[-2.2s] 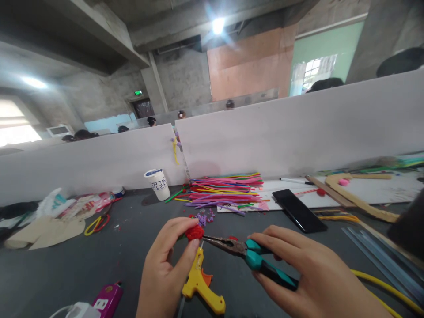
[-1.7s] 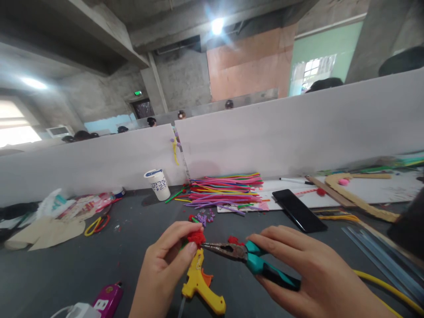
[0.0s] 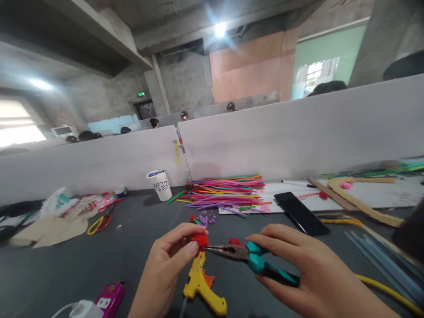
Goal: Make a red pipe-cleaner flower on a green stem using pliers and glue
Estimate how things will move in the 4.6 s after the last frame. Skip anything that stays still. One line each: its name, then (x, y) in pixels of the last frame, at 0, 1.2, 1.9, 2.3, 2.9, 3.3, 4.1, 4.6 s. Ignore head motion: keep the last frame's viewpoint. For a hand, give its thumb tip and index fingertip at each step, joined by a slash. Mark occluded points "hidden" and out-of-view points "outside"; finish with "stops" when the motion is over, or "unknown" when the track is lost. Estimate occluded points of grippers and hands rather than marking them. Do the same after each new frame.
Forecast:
teal-handled needle-nose pliers: (252, 256) (257, 240) (259, 252) (259, 251) (257, 250) (256, 253) (256, 248) (262, 255)
red pipe-cleaner flower with green stem: (200, 242) (212, 244) (201, 242) stops
left hand: (199, 241)/(204, 232) (213, 247)/(205, 230) (204, 245)/(204, 231) (206, 244)/(203, 232) (202, 243)/(197, 229) (204, 249)/(201, 234) (201, 241)/(204, 228) (204, 248)/(201, 229)
right hand: (264, 269)/(246, 252) (266, 259)/(252, 239) (278, 264)/(260, 239) (278, 260)/(262, 236) (273, 257)/(259, 232) (271, 258)/(257, 234) (273, 252)/(260, 228) (282, 261)/(262, 237)

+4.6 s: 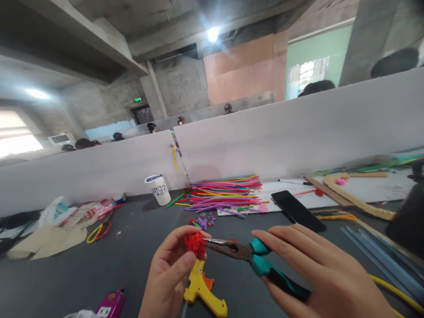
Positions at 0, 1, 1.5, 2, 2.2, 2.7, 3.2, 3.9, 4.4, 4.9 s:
teal-handled needle-nose pliers: (255, 254) (263, 277) (263, 301) (269, 308) stops
red pipe-cleaner flower with green stem: (196, 246) (209, 247) (217, 262) (242, 261) (241, 266) (250, 292) (237, 260) (247, 275) (247, 284) (241, 271)
left hand: (198, 250)/(196, 232) (203, 241)/(208, 229) (216, 263)/(213, 246) (240, 272)/(240, 257) (248, 285)/(246, 274) (251, 304)/(253, 305) (243, 270)/(240, 275) (242, 267)/(238, 254) (252, 300)/(247, 310) (246, 280)/(239, 289)
right hand: (273, 259)/(254, 237) (281, 287)/(264, 267) (267, 312)/(261, 294) (243, 286)/(245, 288) (245, 293)/(248, 296) (237, 302)/(238, 299) (241, 273)/(236, 264) (265, 274)/(260, 274) (261, 281)/(249, 279) (252, 265)/(246, 267)

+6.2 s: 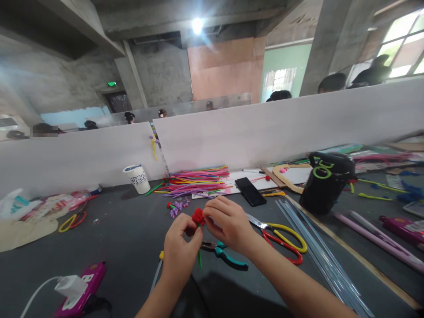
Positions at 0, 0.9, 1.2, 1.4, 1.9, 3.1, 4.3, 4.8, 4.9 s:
red pipe-cleaner flower with green stem: (198, 220) (194, 219) (194, 219) (195, 219) (196, 219) (195, 214) (193, 193) stops
left hand: (198, 229)/(194, 237) (192, 226)/(190, 236) (193, 227)/(191, 237) (193, 227)/(192, 237) (195, 229)/(194, 235) (199, 215)/(197, 222) (196, 196)/(196, 201) (195, 196)/(194, 203) (196, 198)/(195, 205)
right hand: (206, 216)/(201, 221) (201, 221)/(198, 221) (201, 218)/(199, 222) (201, 217)/(201, 221) (202, 219)/(196, 220) (202, 212)/(197, 210) (199, 193)/(195, 190) stops

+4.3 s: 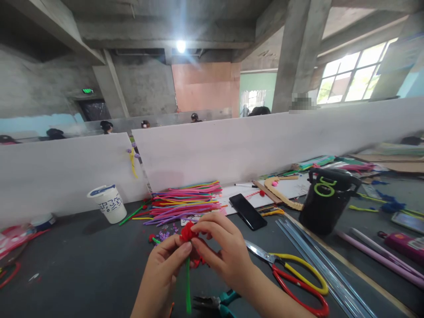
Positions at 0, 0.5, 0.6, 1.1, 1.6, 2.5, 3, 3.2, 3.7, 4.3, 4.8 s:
red pipe-cleaner flower with green stem: (188, 238) (187, 238) (187, 239) (190, 237) (186, 252) (187, 237) (189, 237) (190, 237) (191, 236) stops
left hand: (193, 242)/(192, 247) (192, 242)/(189, 252) (192, 243)/(191, 255) (190, 246)/(191, 258) (189, 253)/(180, 268) (185, 244)/(180, 263) (184, 245)/(180, 266) (184, 245)/(180, 265) (188, 243)/(187, 256) (186, 241)/(188, 252) (183, 240)/(186, 250)
right hand: (197, 237)/(191, 234) (200, 238)/(193, 234) (199, 239)/(193, 233) (205, 232)/(200, 235) (201, 248)/(195, 251) (195, 241)/(193, 238) (200, 235)/(199, 241) (199, 237)/(198, 239) (203, 242)/(200, 245) (199, 240)/(198, 247) (200, 234)/(196, 235)

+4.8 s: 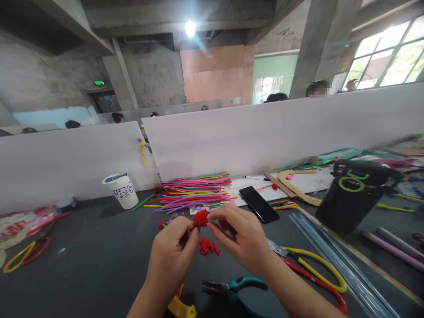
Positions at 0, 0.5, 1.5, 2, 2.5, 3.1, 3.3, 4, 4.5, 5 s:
red pipe-cleaner flower with green stem: (201, 221) (201, 220) (200, 222) (200, 223) (194, 213) (196, 221) (196, 227) (203, 210) (184, 226) (151, 231)
left hand: (194, 228)/(196, 237) (196, 229)/(200, 237) (194, 233)/(199, 235) (196, 236)/(202, 238) (194, 221)/(194, 221) (198, 224)/(199, 212) (199, 227)/(199, 224) (187, 219)/(189, 216) (189, 229)/(187, 231) (153, 228)/(155, 230)
right hand: (211, 223)/(207, 224) (210, 220)/(210, 225) (209, 229)/(210, 231) (208, 225)/(212, 223) (209, 215)/(214, 219) (198, 228)/(196, 232) (198, 231)/(195, 232) (199, 216)/(197, 219) (182, 246)/(187, 257) (199, 258)/(194, 254)

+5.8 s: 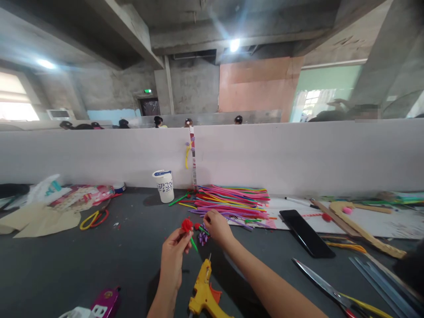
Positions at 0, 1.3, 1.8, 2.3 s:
red pipe-cleaner flower with green stem: (189, 231) (205, 252) (201, 239) (171, 234)
smaller red pipe-cleaner flower with green stem: (199, 228) (212, 241) (218, 225) (249, 208)
left hand: (192, 231)/(191, 228) (216, 254)/(213, 255) (204, 240)/(198, 242) (174, 232)/(174, 232)
right hand: (201, 224)/(203, 217) (213, 251)/(213, 250) (222, 235)/(223, 237) (243, 213)/(243, 215)

